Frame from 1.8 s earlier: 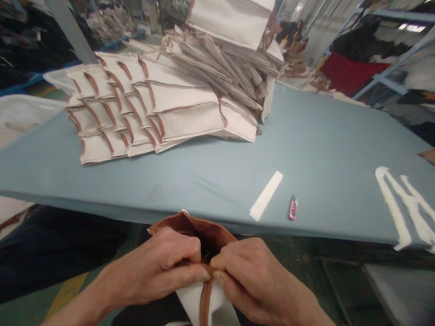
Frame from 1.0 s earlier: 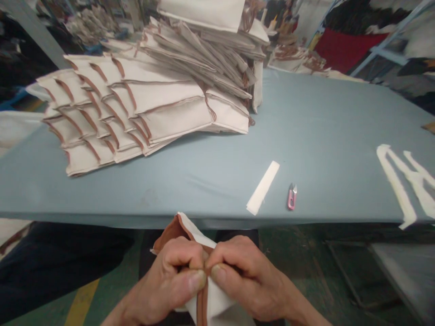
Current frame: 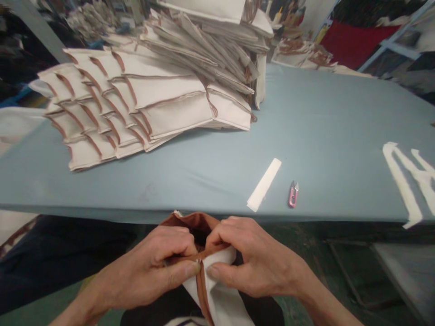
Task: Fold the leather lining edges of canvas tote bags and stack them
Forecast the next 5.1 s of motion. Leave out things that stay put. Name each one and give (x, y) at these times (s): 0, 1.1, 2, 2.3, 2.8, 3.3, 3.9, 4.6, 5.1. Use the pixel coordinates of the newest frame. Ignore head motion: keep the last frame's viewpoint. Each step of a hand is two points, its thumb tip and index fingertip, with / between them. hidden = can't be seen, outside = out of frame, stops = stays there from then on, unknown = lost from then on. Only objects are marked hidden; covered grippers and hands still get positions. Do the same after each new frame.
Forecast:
cream canvas tote bag with brown lining: (207, 274) (189, 268) (198, 249) (213, 250) (226, 246) stops
left hand: (193, 259)/(178, 277) (175, 235)/(169, 259) (212, 232)/(205, 247) (234, 217)/(228, 230) (246, 206)/(243, 206) (247, 208)/(248, 206) (244, 207)/(246, 202) (246, 207)/(248, 205) (246, 209)/(251, 200)
right hand: (213, 263)/(211, 262) (182, 235)/(180, 245) (236, 211)/(236, 212) (253, 208)/(259, 201) (258, 198)/(255, 201) (263, 199)/(256, 201) (265, 194)/(261, 204) (259, 203)/(259, 201) (265, 191)/(261, 192)

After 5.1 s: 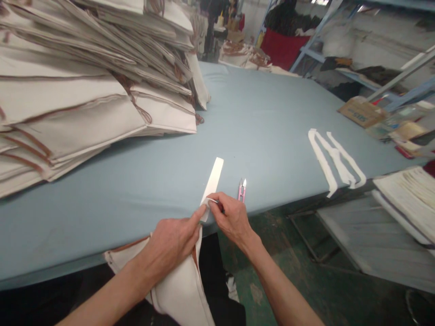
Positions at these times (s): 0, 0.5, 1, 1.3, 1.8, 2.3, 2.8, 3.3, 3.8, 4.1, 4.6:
cream canvas tote bag with brown lining: (170, 281) (153, 256) (153, 256) (153, 256) (153, 256) (153, 256) (146, 288) (142, 301) (142, 307) (140, 308) (147, 306)
white fabric strip: (213, 184) (213, 175) (229, 147) (236, 136) (237, 116) (160, 180) (147, 235) (130, 254) (115, 264) (105, 299) (130, 278)
left hand: (194, 226)/(202, 212) (197, 224)/(205, 211) (195, 229)/(204, 213) (194, 229)/(205, 213) (197, 223)/(201, 203) (193, 235)/(205, 214) (106, 238)/(132, 236) (130, 260)/(147, 273) (132, 269)/(144, 299) (123, 279)/(123, 282) (107, 302)/(111, 321)
right hand: (211, 201)/(208, 203) (215, 178)/(214, 184) (238, 124)/(242, 122) (243, 117)/(247, 115) (235, 105)/(234, 113) (108, 161)/(148, 179) (178, 235)/(178, 241) (164, 253)/(167, 235) (93, 270)/(82, 286) (97, 289)/(69, 306) (131, 270)/(117, 282)

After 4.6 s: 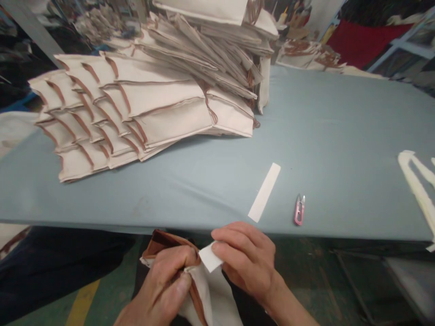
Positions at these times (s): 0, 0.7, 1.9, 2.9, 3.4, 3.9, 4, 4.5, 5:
cream canvas tote bag with brown lining: (197, 283) (188, 259) (187, 266) (190, 263) (188, 266) (196, 288) (196, 287) (200, 282) (191, 304)
white fabric strip: (212, 257) (208, 287) (207, 262) (209, 258) (208, 277) (212, 305) (210, 297) (217, 298) outside
left hand: (189, 268)/(189, 285) (190, 246)/(194, 268) (187, 245)/(165, 274) (189, 251)/(185, 271) (187, 258)/(196, 271) (181, 264)/(188, 286) (180, 262)/(188, 280) (193, 260)/(196, 275) (185, 287)/(188, 303)
right hand: (221, 252)/(209, 258) (201, 280)/(206, 306) (196, 252)/(198, 271) (197, 247)/(203, 260) (190, 254)/(201, 263) (184, 269)/(196, 269) (187, 269)/(196, 266) (189, 269)/(204, 260) outside/(150, 272)

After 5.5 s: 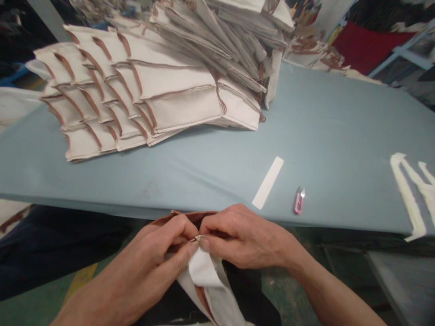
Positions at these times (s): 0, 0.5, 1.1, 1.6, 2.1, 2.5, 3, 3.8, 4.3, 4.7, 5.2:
cream canvas tote bag with brown lining: (203, 273) (208, 267) (205, 268) (201, 276) (195, 284) (200, 281) (204, 265) (213, 261) (226, 259) (202, 261) (200, 265)
white fabric strip: (209, 276) (214, 272) (214, 282) (214, 291) (205, 313) (219, 312) (225, 291) (261, 283) (276, 267) hidden hidden
left hand: (195, 244)/(196, 258) (192, 246)/(207, 246) (189, 254)/(200, 248) (188, 261)/(193, 281) (193, 269)/(178, 292) (201, 265)/(193, 285) (204, 253)/(187, 268) (166, 252)/(180, 254) (201, 256)/(206, 269) (188, 257)/(189, 276) (181, 254)/(198, 258)
right hand: (203, 247)/(219, 252) (219, 242)/(223, 248) (222, 257)/(218, 263) (226, 264)/(213, 270) (208, 287)/(213, 304) (199, 279)/(235, 285) (212, 262)/(243, 271) (233, 238)/(235, 261) (253, 225)/(248, 236) (195, 286)/(214, 262) (207, 250)/(215, 254)

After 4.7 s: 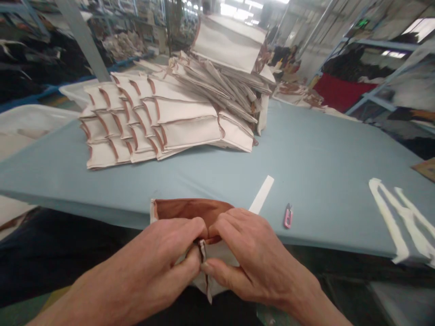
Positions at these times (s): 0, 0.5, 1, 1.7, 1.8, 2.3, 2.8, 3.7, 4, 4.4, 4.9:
cream canvas tote bag with brown lining: (203, 249) (200, 257) (198, 255) (192, 253) (192, 253) (193, 252) (193, 245) (193, 242) (193, 240) (195, 234) (194, 238)
left hand: (191, 248)/(190, 263) (183, 248)/(198, 252) (191, 236)/(192, 247) (192, 235)/(193, 247) (191, 235)/(193, 246) (193, 235)/(194, 245) (195, 231)/(193, 246) (196, 233)/(195, 248) (194, 235)/(191, 252) (198, 238)/(203, 245) (202, 241)/(207, 250)
right hand: (198, 259)/(212, 251) (206, 244)/(212, 247) (202, 234)/(206, 241) (201, 226)/(199, 240) (202, 225)/(200, 242) (204, 231)/(203, 239) (205, 228)/(203, 238) (205, 236)/(200, 236) (203, 229)/(202, 239) (209, 230)/(206, 241) (216, 236)/(211, 254)

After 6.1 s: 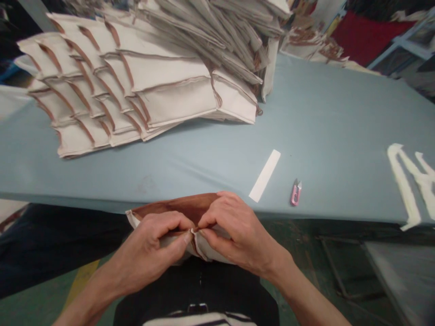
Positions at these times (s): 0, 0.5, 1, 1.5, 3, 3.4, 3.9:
cream canvas tote bag with brown lining: (190, 230) (191, 232) (192, 238) (191, 243) (190, 231) (185, 241) (184, 241)
left hand: (188, 232)/(190, 247) (191, 230)/(191, 247) (197, 232)/(192, 254) (194, 242)/(187, 264) (190, 228)/(183, 242) (187, 237)/(176, 252) (174, 241)/(180, 250)
right hand: (202, 225)/(202, 235) (199, 225)/(204, 233) (204, 228)/(210, 244) (209, 234)/(205, 244) (198, 234)/(198, 233) (191, 241)/(198, 247) (188, 241)/(194, 246)

